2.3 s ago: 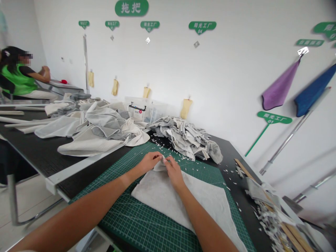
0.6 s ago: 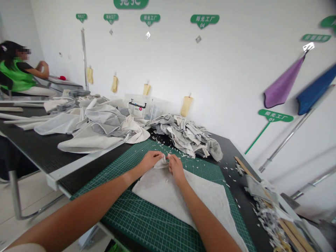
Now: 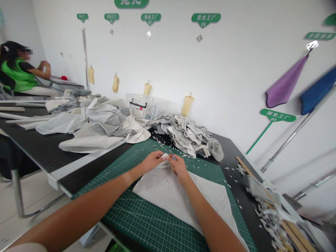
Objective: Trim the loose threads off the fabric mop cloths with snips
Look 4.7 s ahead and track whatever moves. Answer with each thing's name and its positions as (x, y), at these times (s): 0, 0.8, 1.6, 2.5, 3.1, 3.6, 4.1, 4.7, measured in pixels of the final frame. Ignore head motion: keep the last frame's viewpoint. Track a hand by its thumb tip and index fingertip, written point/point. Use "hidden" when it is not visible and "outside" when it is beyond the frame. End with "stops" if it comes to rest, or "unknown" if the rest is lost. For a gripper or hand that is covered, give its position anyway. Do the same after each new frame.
light grey mop cloth: (186, 200) (197, 175) (201, 154) (190, 189) (182, 199) stops
blue thread snips: (173, 158) (231, 130) (307, 121) (229, 179) (181, 162) hidden hidden hidden
left hand: (166, 158)/(165, 159) (162, 148)/(160, 151) (165, 108)/(166, 113) (169, 149)/(168, 151) (175, 162)/(175, 164) stops
right hand: (168, 156)/(169, 159) (220, 129)/(222, 131) (276, 120)/(285, 123) (226, 175)/(229, 180) (180, 162)/(178, 166) (180, 164)/(179, 170) (179, 165)/(177, 170) (178, 167)/(177, 172)

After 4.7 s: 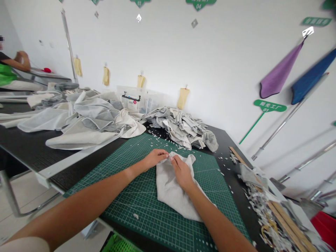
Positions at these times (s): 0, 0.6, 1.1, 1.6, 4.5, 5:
light grey mop cloth: (176, 188) (176, 189) (176, 189) (176, 189) (186, 194) (178, 193)
blue thread snips: hidden hidden hidden hidden (239, 177) (183, 156)
left hand: (169, 156)/(170, 157) (169, 157)/(171, 158) (169, 156)/(170, 159) (170, 157)/(171, 159) (156, 149)/(157, 147) (162, 150)/(164, 144)
right hand: (173, 159)/(172, 164) (173, 159)/(172, 164) (173, 159)/(172, 164) (176, 156)/(173, 162) (233, 176)/(237, 181) (180, 156)/(178, 155)

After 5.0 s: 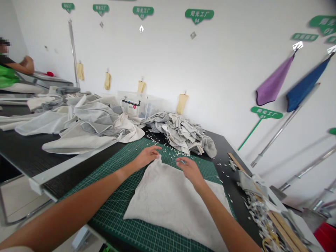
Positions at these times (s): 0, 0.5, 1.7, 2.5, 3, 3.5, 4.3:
blue thread snips: (182, 162) (167, 162) (169, 163) (166, 164) stops
left hand: (160, 156)/(162, 149) (163, 161)/(164, 153) (161, 158)/(162, 159) (161, 159)/(163, 160) stops
right hand: (178, 162)/(177, 161) (163, 161)/(161, 159) (165, 161)/(165, 162) (163, 162)/(163, 164) stops

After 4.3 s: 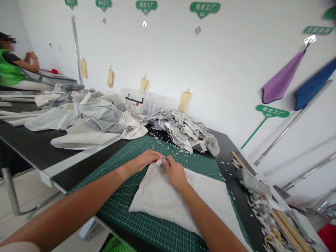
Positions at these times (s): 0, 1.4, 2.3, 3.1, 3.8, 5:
light grey mop cloth: (180, 200) (179, 200) (180, 199) (179, 170) (191, 130) (119, 104)
blue thread snips: (167, 161) (167, 161) (179, 160) (180, 162) stops
left hand: (163, 158)/(165, 158) (163, 157)/(164, 158) (164, 158)/(165, 159) (161, 120)/(161, 120) (157, 80)/(154, 81) (138, 111)/(139, 109)
right hand: (166, 160)/(166, 162) (166, 160)/(166, 162) (180, 161)/(180, 160) (192, 156)/(189, 157) (254, 125)/(248, 128) (221, 159)/(216, 160)

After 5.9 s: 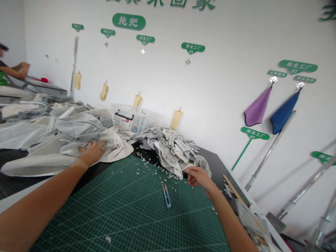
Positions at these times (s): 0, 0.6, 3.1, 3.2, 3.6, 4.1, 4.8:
grey mop cloth with pale edges: hidden (182, 161) (228, 161) (227, 162) (223, 162) (223, 168) (210, 198)
left hand: (107, 150)/(105, 143) (112, 144)/(108, 143) (165, 159)/(166, 157) (165, 159)/(165, 158) (162, 153)/(164, 150) unknown
right hand: (186, 170)/(186, 174) (185, 161)/(185, 160) (241, 139)/(240, 133) (241, 140)/(239, 135) (235, 141)/(233, 136) (237, 141)/(234, 141) (230, 138)/(224, 133)

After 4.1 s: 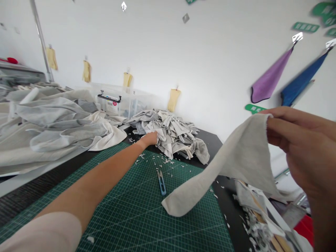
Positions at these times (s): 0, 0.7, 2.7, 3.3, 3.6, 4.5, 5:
blue thread snips: (161, 182) (161, 182) hidden hidden hidden (172, 168) (173, 157)
grey mop cloth with pale edges: (234, 160) (221, 251) hidden outside outside (151, 251) (149, 251)

